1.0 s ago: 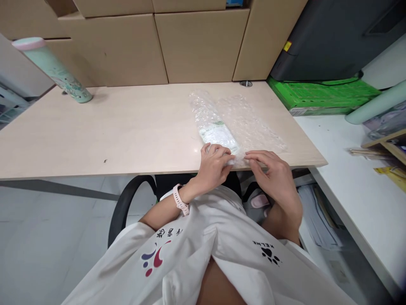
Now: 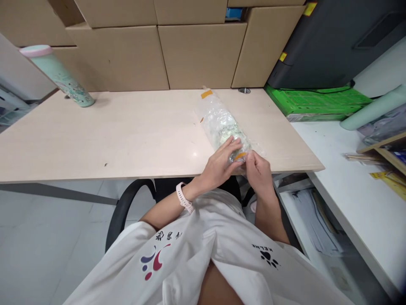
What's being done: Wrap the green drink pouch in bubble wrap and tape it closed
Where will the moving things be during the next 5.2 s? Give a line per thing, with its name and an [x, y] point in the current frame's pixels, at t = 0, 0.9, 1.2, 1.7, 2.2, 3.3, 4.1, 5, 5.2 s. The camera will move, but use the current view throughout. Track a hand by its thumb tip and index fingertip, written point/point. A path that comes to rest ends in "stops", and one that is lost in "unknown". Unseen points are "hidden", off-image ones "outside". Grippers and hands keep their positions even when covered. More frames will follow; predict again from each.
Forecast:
green and white drink pouch: [230, 140] [216, 151] [215, 153] [221, 162] [224, 176] [215, 139] [207, 140] [208, 133] [205, 132]
clear bubble wrap sheet: [226, 129] [220, 140] [221, 140] [229, 147] [226, 133] [216, 140] [205, 140] [213, 127] [196, 107]
left hand: [241, 163]/[245, 146] [217, 174]/[223, 168] [226, 171]/[221, 172] [224, 187]/[224, 190] [190, 143]/[224, 134] [208, 136]/[214, 139] [221, 160]/[210, 134] [208, 146]/[188, 125] [179, 135]/[162, 122]
right hand: [247, 152]/[240, 162] [235, 173]/[229, 176] [243, 179]/[244, 188] [227, 169]/[218, 180] [225, 184]/[222, 175] [229, 139]/[243, 110] [217, 147]/[213, 131] [226, 114]/[215, 113] [226, 75]/[208, 74]

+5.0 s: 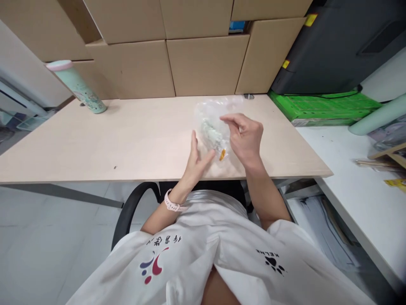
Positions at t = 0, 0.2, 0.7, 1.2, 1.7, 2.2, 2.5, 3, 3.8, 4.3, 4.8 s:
green and white drink pouch: [213, 137] [211, 136] [203, 136] [213, 145] [212, 144] [211, 144] [185, 153] [184, 151] [184, 152] [197, 146] [205, 149]
clear bubble wrap sheet: [218, 131] [202, 112] [247, 84] [258, 123] [242, 139] [242, 139] [242, 139] [242, 139] [242, 139] [233, 135] [233, 135]
left hand: [213, 149]/[193, 129] [185, 139]/[169, 127] [227, 163]/[229, 145] [191, 153]/[188, 145] [214, 157]/[210, 141] [209, 148]/[206, 132] [180, 157]/[171, 138] [176, 153]/[175, 146] [173, 155]/[164, 145] [208, 158]/[194, 136] [212, 159]/[213, 145]
right hand: [231, 119]/[220, 118] [230, 82]/[214, 82] unknown

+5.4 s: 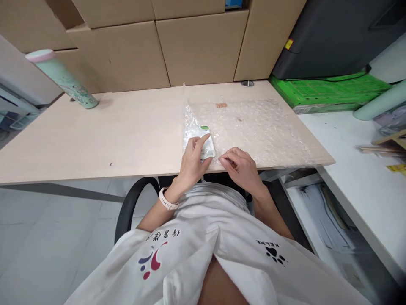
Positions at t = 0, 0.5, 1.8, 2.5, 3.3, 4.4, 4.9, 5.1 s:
green and white drink pouch: [200, 142] [200, 142] [216, 145] [216, 143] [211, 140] [210, 136] [211, 136] [220, 141]
clear bubble wrap sheet: [241, 134] [241, 133] [238, 130] [235, 130] [216, 124] [227, 123] [230, 122] [223, 123]
left hand: [207, 157]/[210, 136] [210, 156]/[208, 144] [225, 168]/[232, 153] [208, 163]/[210, 140] [226, 161]/[228, 156] [219, 154]/[220, 154] [203, 148]/[198, 136] [218, 160]/[214, 139]
right hand: [223, 159]/[222, 164] [214, 160]/[212, 152] [209, 171]/[205, 171] [216, 155]/[217, 164] [229, 138]/[225, 142] [233, 144]/[227, 143] [217, 157]/[215, 142] [219, 160]/[220, 146]

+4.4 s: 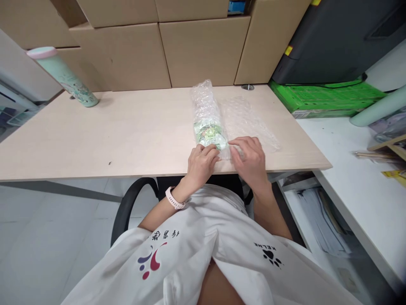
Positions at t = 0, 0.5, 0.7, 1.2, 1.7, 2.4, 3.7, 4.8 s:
green and white drink pouch: [210, 138] [211, 138] [220, 143] [226, 134] [229, 135] [228, 143] [222, 152] [214, 166]
clear bubble wrap sheet: [227, 125] [230, 124] [223, 125] [222, 126] [224, 127] [225, 132] [218, 143] [215, 153]
left hand: [218, 156]/[219, 155] [202, 149]/[198, 138] [217, 162]/[214, 141] [236, 167]/[245, 147] [241, 165]/[245, 148] [244, 130]/[249, 115] [221, 176]/[228, 154] [212, 190]/[216, 171]
right hand: [232, 146]/[226, 145] [216, 159]/[215, 144] [218, 162]/[220, 147] [237, 155]/[240, 161] [249, 147]/[247, 156] [235, 154]/[229, 158] [247, 157]/[244, 153] unknown

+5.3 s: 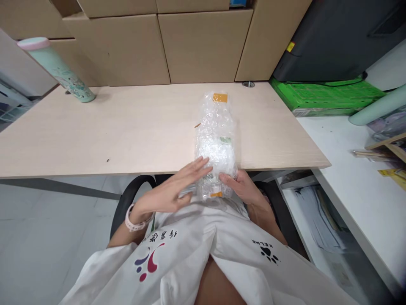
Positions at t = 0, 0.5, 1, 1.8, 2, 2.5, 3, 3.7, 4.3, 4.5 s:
green and white drink pouch: [219, 161] [216, 172] [210, 151] [203, 144] [205, 145] [204, 145] [204, 145] [200, 137] [190, 137] [185, 135]
clear bubble wrap sheet: [217, 147] [215, 173] [207, 165] [202, 148] [205, 150] [203, 149] [203, 150] [215, 112] [233, 111] [243, 117]
left hand: [193, 190]/[216, 168] [202, 175]/[211, 153] [199, 169]/[194, 133] [220, 167]/[213, 139] [220, 168]/[212, 138] [214, 172]/[212, 145] [211, 169]/[205, 143] [201, 153]/[199, 139] [179, 146]/[169, 134] [160, 149]/[130, 133]
right hand: [220, 174]/[214, 176] [225, 198]/[223, 195] [219, 184]/[237, 150] [217, 148]/[211, 135] [224, 145]/[216, 134] [214, 155]/[218, 138] [223, 142]/[217, 136] [258, 100]/[246, 88] [287, 99]/[291, 83] [304, 104]/[306, 90]

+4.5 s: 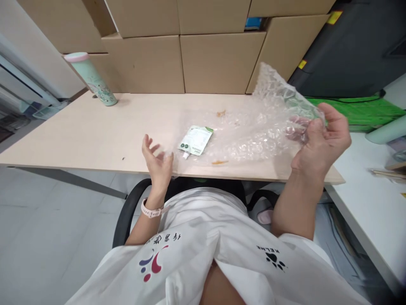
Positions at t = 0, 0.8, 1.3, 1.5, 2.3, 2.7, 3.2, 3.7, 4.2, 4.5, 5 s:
green and white drink pouch: [195, 141] [218, 143] [221, 132] [234, 123] [190, 150] [189, 152] [191, 150] [193, 149] [219, 145] [218, 146] [218, 148]
clear bubble wrap sheet: [254, 127] [240, 139] [240, 139] [240, 139] [240, 139] [240, 139] [241, 139] [244, 138] [254, 138] [259, 139] [258, 140]
left hand: [172, 152]/[147, 135] [192, 170]/[194, 161] [207, 172]/[207, 160] [195, 171]/[196, 163] [191, 172]/[180, 149] [173, 165]/[165, 147] [187, 165]/[180, 151] [189, 157]/[180, 146] [223, 161]/[228, 156] [225, 162]/[231, 165] [215, 161]/[212, 146]
right hand: [314, 118]/[317, 106] [211, 159]/[214, 155] [227, 146]/[226, 135] [242, 130]/[240, 125] [187, 174]/[190, 166] [184, 176]/[188, 168] [188, 173]/[188, 162] [193, 175]/[188, 162] [224, 176]/[220, 167] [244, 161]/[238, 157] [234, 157]/[229, 158]

